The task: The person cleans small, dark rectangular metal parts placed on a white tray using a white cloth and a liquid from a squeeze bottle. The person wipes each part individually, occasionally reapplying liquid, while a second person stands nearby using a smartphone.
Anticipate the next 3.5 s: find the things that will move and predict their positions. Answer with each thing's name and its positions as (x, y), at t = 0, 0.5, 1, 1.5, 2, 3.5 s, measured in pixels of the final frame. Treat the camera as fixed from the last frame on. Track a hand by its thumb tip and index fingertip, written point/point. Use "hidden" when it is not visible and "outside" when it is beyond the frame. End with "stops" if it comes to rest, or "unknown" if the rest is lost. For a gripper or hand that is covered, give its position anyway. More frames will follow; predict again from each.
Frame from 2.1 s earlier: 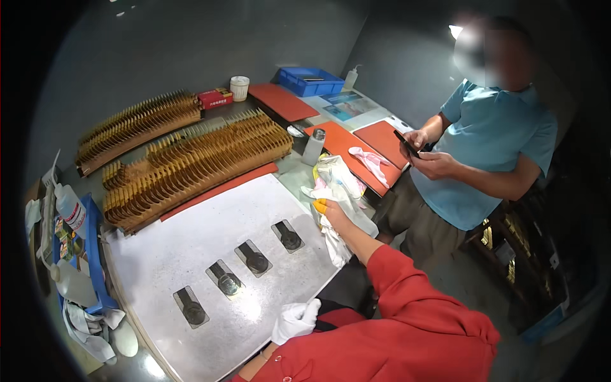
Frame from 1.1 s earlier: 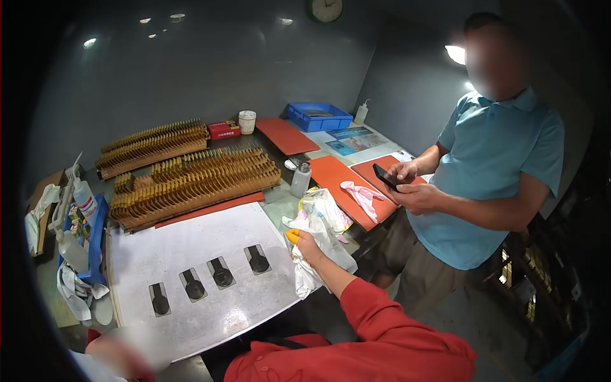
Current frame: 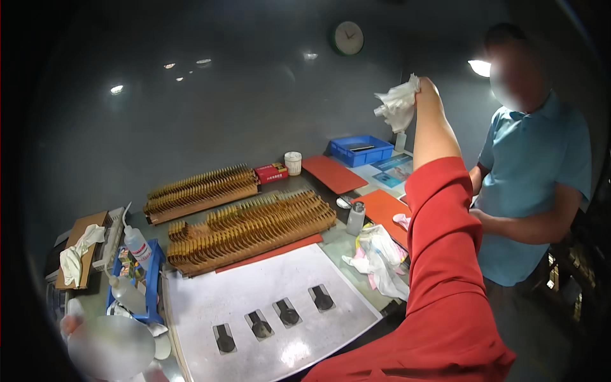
white wiping cloth with round pad: (399, 105) (392, 209) (385, 324) (344, 345) (328, 350) (166, 275)
left hand: (140, 337)/(97, 297) (239, 354)/(198, 317) (253, 368)/(227, 338) (256, 371)/(231, 344) (251, 367)/(226, 340) (137, 293)/(108, 291)
right hand: (411, 75)/(410, 75) (369, 164)/(366, 173) (344, 299)/(340, 302) (300, 322)/(297, 326) (279, 330)/(280, 333) (143, 242)/(138, 251)

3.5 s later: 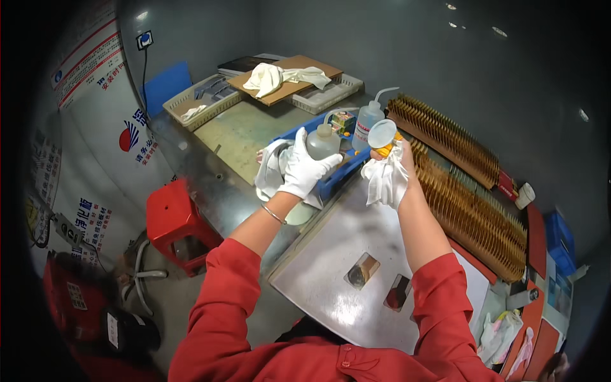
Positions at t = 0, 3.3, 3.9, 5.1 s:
white wiping cloth with round pad: (385, 179) hidden (527, 353) (479, 379)
translucent unlabeled squeeze bottle: (323, 143) (330, 155) stops
left hand: (335, 160)/(301, 130) (350, 232)/(342, 188) (344, 231)/(337, 185) (503, 335)/(514, 332)

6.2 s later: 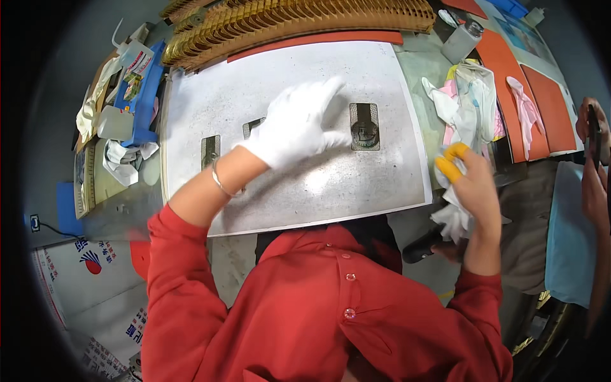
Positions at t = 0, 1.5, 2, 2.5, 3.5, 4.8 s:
white wiping cloth with round pad: (454, 217) (402, 177) (407, 196) (399, 209) (402, 207) (411, 216)
left hand: (346, 137)/(341, 79) (346, 137)/(352, 101) (350, 172)/(354, 101) (343, 143)/(336, 86) (275, 248)/(256, 241) (334, 221)/(319, 229)
right hand: (441, 162)/(447, 155) (355, 134)/(366, 124) (359, 151)/(369, 146) (397, 164)/(406, 161) (425, 162)/(433, 163) (429, 173)/(424, 170)

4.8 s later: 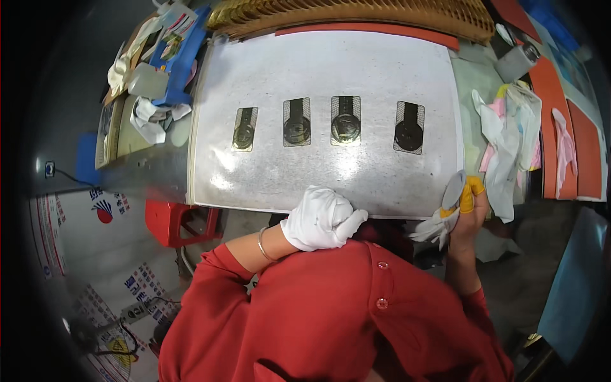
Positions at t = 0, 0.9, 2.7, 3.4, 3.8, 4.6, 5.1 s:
white wiping cloth with round pad: (434, 226) (430, 215) (393, 172) (379, 207) (352, 142) (350, 195) (348, 192)
left hand: (359, 215)/(342, 221) (330, 205)/(305, 216) (340, 140)/(337, 90) (299, 148)/(292, 86) (292, 146)/(277, 98) (291, 155)/(288, 95) (248, 157)/(236, 103)
right hand: (462, 187)/(457, 183) (441, 168)/(446, 166) (347, 118)/(364, 114) (340, 153)/(359, 148) (303, 93)/(315, 83) (302, 141)/(319, 137) (300, 139)/(319, 130)

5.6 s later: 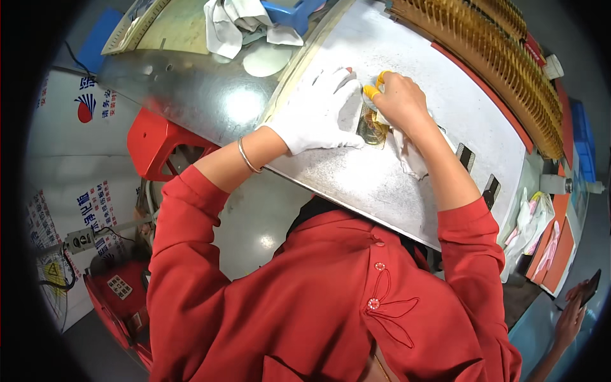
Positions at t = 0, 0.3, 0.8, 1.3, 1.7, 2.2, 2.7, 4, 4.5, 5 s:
white wiping cloth with round pad: (411, 156) (409, 175) (418, 214) (460, 269) (463, 269) (465, 268) (467, 264) (460, 271) (463, 270) (464, 265)
dark rectangular metal part: (373, 125) (373, 125) (373, 125) (373, 125) (373, 125) (373, 125) (378, 125) (461, 2) hidden hidden
left hand: (356, 138)/(356, 81) (360, 138)/(367, 87) (345, 144)/(369, 87) (333, 77)/(339, 59) (328, 89)/(331, 63) (351, 117)/(346, 67) (369, 139)/(382, 86) (449, 11)/outside (430, 117)/(460, 69) (421, 156)/(437, 115)
right hand: (378, 94)/(384, 88) (372, 110)/(383, 109) (359, 160)/(376, 161) (487, 237)/(488, 234) (498, 249)/(499, 244) (502, 246)/(502, 241) (503, 242)/(503, 238) (494, 253)/(494, 249) (500, 250)/(500, 246) (502, 244)/(501, 239)

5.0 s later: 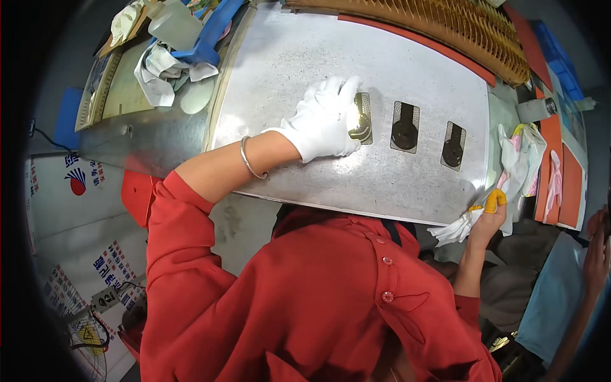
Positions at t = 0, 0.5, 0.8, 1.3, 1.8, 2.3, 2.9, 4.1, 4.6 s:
dark rectangular metal part: (360, 118) outside outside outside hidden hidden hidden hidden hidden
dark rectangular metal part: (405, 127) (405, 127) (405, 127) (405, 127) (405, 127) (408, 131) (380, 25) hidden hidden
left hand: (355, 131)/(355, 84) (350, 8)/outside outside outside outside (401, 145)/(416, 97) (385, 49)/outside (444, 133)/(459, 76) (446, 169)/(459, 128)
right hand: (493, 194)/(491, 189) (485, 197)/(485, 195) (485, 202)/(485, 201) (485, 208)/(484, 206) (484, 202)/(485, 197) (490, 197)/(488, 192) (485, 199)/(486, 197) (486, 195)/(485, 193) (485, 194)/(483, 190)

